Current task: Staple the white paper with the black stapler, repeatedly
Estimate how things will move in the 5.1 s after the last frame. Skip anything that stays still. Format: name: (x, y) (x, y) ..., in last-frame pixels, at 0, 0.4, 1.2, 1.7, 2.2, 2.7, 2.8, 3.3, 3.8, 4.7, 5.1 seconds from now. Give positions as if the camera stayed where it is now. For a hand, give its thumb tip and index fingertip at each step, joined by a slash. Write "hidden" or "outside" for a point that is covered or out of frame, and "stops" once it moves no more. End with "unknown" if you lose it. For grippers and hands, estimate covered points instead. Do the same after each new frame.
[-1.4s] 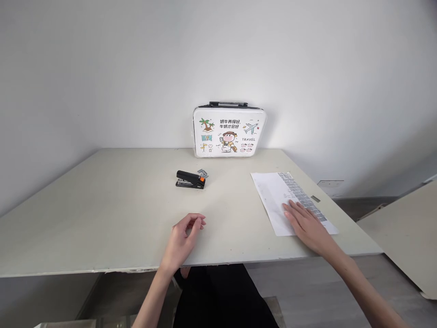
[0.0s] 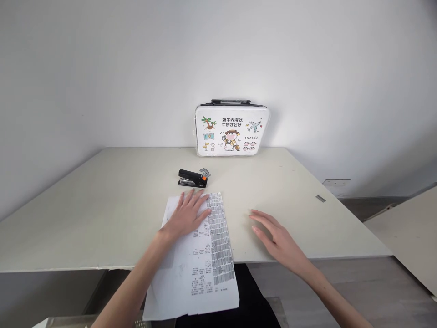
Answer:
white printed paper: (195, 248) (197, 248) (193, 236) (193, 223) stops
black stapler: (193, 179) (193, 179) (193, 179) (193, 179) (193, 179) (193, 179) (193, 179) (193, 179) (196, 173) (267, 217) (265, 216)
left hand: (210, 210)/(211, 197) (209, 219)/(202, 201) (208, 210)/(202, 195) (206, 200)/(202, 188) (174, 196)/(173, 191) (176, 200)/(174, 192) (176, 200)/(175, 192) (183, 178)/(183, 170) (195, 173)/(193, 172) (270, 220)/(263, 213) (255, 225)/(249, 215)
right hand: (256, 229)/(248, 218) (257, 231)/(249, 222) (257, 232)/(249, 223) (257, 232)/(250, 223) (258, 228)/(250, 223) (261, 220)/(253, 218) (262, 219)/(254, 217) (263, 219)/(255, 218) (264, 219)/(255, 219) (285, 205)/(273, 205) (283, 205)/(273, 204)

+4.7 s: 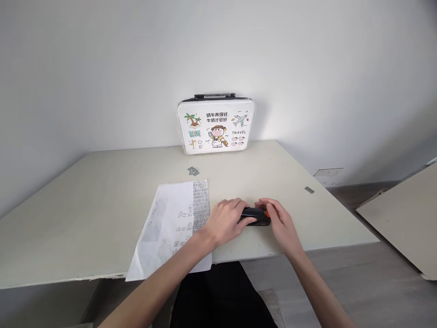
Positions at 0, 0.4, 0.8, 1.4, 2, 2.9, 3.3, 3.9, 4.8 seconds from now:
strip of staples: hidden hidden hidden (193, 170) (206, 181) (223, 217) (225, 217) hidden hidden
left hand: (256, 218)/(249, 212) (240, 224)/(235, 214) (233, 221)/(229, 219) (194, 174)/(194, 172) (205, 180)/(207, 182) (224, 215)/(225, 217) (225, 215)/(226, 217) (235, 227)/(233, 222) (193, 278)/(187, 231)
right hand: (269, 202)/(259, 202) (267, 203)/(259, 202) (252, 213)/(251, 205) (247, 218)/(250, 206) (248, 218)/(250, 206) (248, 218)/(249, 207) (248, 218)/(250, 207) (248, 220)/(249, 209) (248, 223)/(251, 214)

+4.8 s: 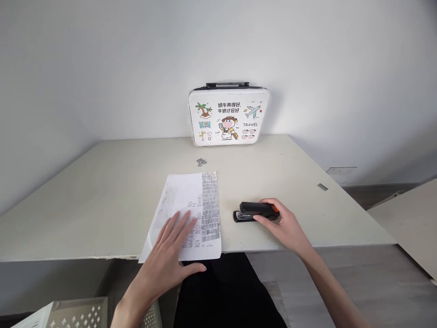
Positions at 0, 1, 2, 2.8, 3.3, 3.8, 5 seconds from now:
white printed paper: (186, 214) (207, 219) (219, 220) stops
black stapler: (257, 212) (257, 212) (253, 214) (249, 214) (248, 215) hidden hidden
left hand: (201, 263)/(196, 219) (211, 257)/(235, 240) (229, 255)/(248, 240) stops
right hand: (257, 214)/(260, 206) (262, 205)/(258, 202) (235, 188)/(234, 194) (233, 190)/(238, 203) (233, 191)/(239, 204) (234, 193)/(233, 198) (232, 194)/(230, 187)

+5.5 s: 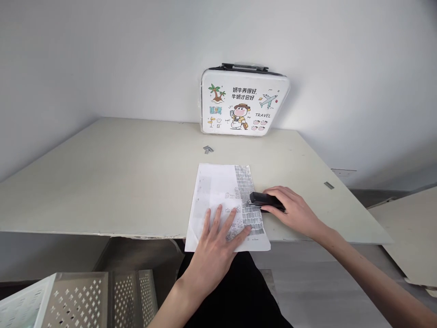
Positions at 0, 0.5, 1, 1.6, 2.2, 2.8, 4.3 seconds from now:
white printed paper: (226, 205) (232, 203) (279, 184) (290, 183) stops
black stapler: (266, 202) (311, 196) (330, 194) (257, 184) (231, 188) (231, 188) (235, 202)
left hand: (230, 244)/(252, 227) (245, 245)/(258, 224) (320, 227)/(304, 201) (266, 237)/(276, 223) (210, 195)/(209, 203) (199, 190)/(201, 196) (197, 187)/(207, 184)
right hand: (263, 206)/(263, 198) (314, 198)/(318, 194) (336, 194)/(339, 190) (257, 185)/(259, 183) (241, 179)/(233, 181) (251, 178)/(242, 179) (249, 205)/(236, 207)

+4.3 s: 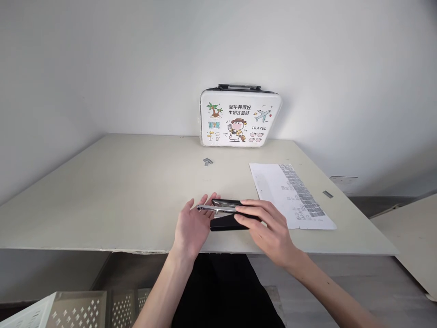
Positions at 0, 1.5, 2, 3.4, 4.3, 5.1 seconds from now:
black stapler: (234, 215) (201, 168) (202, 165) stops
strip of staples: hidden (197, 214) (198, 211) (329, 200) stops
left hand: (198, 200)/(207, 196) (191, 202)/(198, 199) (185, 199)/(197, 190) (203, 206)/(205, 209) stops
right hand: (247, 217)/(235, 220) (203, 173)/(205, 166) (197, 205)/(200, 196) (238, 219)/(234, 223) stops

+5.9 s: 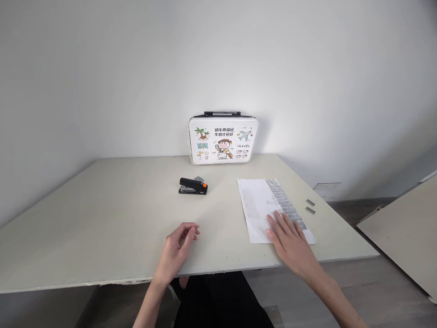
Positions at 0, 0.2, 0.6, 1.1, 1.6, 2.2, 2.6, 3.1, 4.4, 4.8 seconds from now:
white printed paper: (272, 210) (253, 228) (226, 252) (193, 242) (191, 236) stops
left hand: (195, 228)/(199, 230) (199, 227)/(202, 229) (232, 238)/(232, 220) (201, 214)/(198, 204) (193, 208)/(192, 197) (182, 228)/(178, 210) (179, 227)/(177, 211) unknown
right hand: (267, 235)/(266, 217) (251, 260)/(248, 234) (262, 241)/(255, 225) (266, 226)/(260, 220) stops

